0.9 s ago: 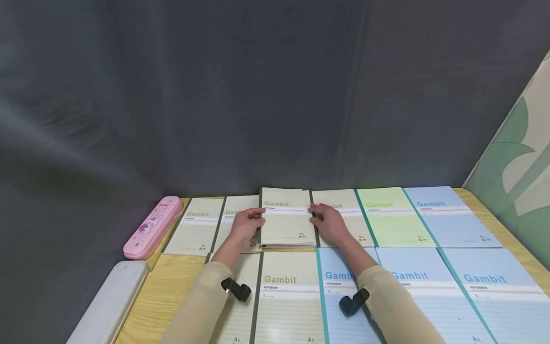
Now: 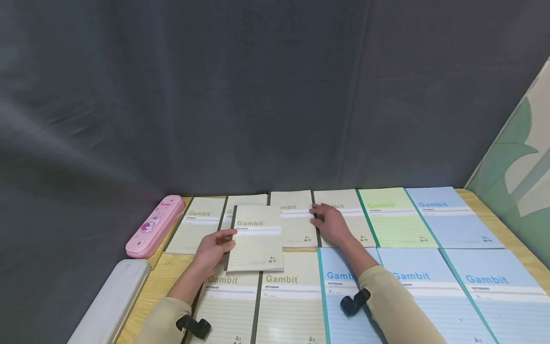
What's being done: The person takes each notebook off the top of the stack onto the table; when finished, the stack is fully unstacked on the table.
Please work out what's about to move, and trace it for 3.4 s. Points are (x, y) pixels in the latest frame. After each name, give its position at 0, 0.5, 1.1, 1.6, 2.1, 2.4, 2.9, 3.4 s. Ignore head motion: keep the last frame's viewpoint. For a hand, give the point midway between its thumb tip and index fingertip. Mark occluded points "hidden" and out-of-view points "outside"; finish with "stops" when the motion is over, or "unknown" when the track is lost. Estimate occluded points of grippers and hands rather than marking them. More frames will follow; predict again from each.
beige Gambit notebook: (256, 237) (235, 257) (204, 282) (182, 294) (167, 299) stops
left hand: (242, 236) (221, 256) (189, 277) (168, 287) (155, 298) (151, 298) (148, 296) (153, 293)

